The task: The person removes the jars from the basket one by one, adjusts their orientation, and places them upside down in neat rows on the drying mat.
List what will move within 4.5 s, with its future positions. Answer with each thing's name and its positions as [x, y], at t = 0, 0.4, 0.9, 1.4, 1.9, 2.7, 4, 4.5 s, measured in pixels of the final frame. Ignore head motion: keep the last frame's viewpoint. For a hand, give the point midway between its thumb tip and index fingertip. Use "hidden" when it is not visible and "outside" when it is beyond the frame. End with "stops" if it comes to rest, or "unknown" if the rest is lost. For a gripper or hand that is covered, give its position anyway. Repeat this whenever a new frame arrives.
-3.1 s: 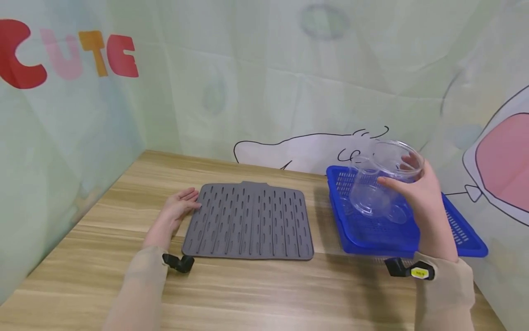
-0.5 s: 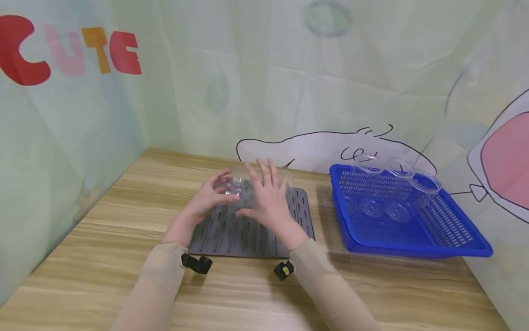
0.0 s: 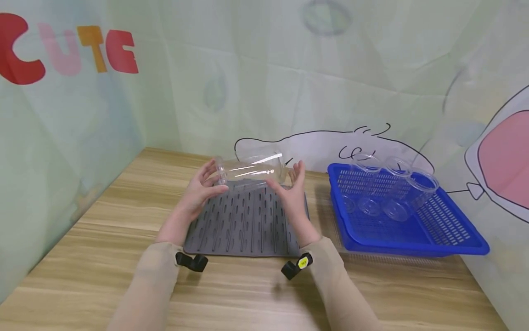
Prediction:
wide clear plastic jar: [250, 169] [253, 165] [257, 168] [256, 168] [251, 168] [233, 170] [220, 178] [220, 179]
left hand: [212, 172] [214, 172] [219, 174] [217, 173] [190, 170] [189, 188] [188, 194] [189, 195]
right hand: [277, 168] [270, 172] [270, 172] [269, 170] [264, 164] [235, 160] [220, 166] [245, 149]

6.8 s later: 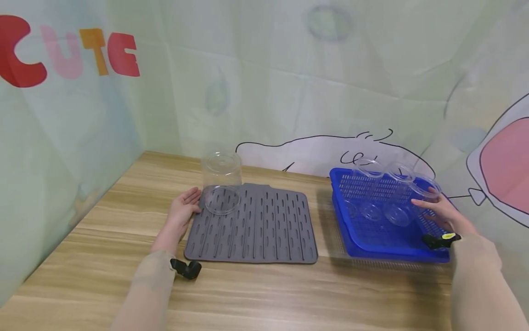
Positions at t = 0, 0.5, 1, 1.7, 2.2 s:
medium clear plastic jar: [412, 200] [412, 201] [428, 191] [445, 143] [401, 125]
left hand: [190, 198] [190, 198] [189, 196] [176, 169] [200, 158]
right hand: [409, 193] [407, 189] [424, 178] [436, 132] [385, 113]

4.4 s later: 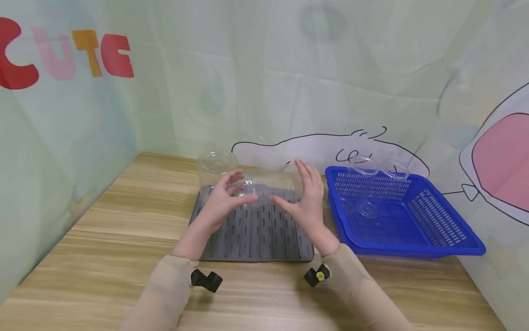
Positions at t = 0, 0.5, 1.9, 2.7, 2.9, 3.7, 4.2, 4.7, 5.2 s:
medium clear plastic jar: [277, 185] [277, 177] [284, 173] [281, 168] [279, 168] [264, 180] [259, 182] stops
left hand: [239, 183] [240, 179] [245, 179] [189, 156] [180, 161] [178, 189] [183, 195] stops
right hand: [271, 177] [301, 173] [293, 172] [288, 159] [283, 161] [261, 167] [255, 170] stops

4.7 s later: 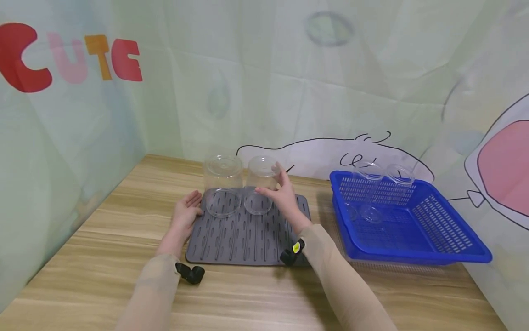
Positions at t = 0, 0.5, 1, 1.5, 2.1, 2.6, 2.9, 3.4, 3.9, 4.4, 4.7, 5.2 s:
tall narrow clear plastic jar: [386, 195] [386, 195] [386, 195] [386, 195] [386, 195] [386, 195] [386, 195] [385, 194] [385, 193] [390, 193] [396, 189] [410, 171]
right hand: [258, 174] [259, 174] [266, 168] [304, 151] [378, 147] [405, 165] [397, 179] [381, 185] [376, 183] [381, 181] [389, 174] [400, 160]

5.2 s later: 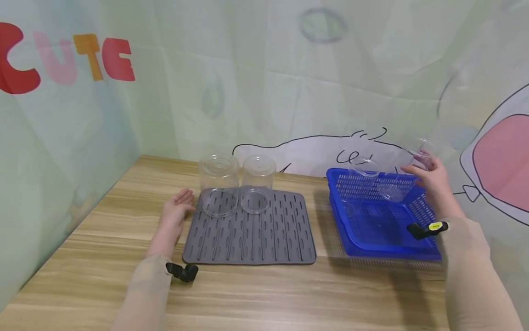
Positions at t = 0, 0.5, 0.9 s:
tall narrow clear plastic jar: [407, 167] [410, 149] [388, 133]
left hand: [182, 197] [171, 176] [180, 160]
right hand: [397, 156] [394, 137] [370, 128]

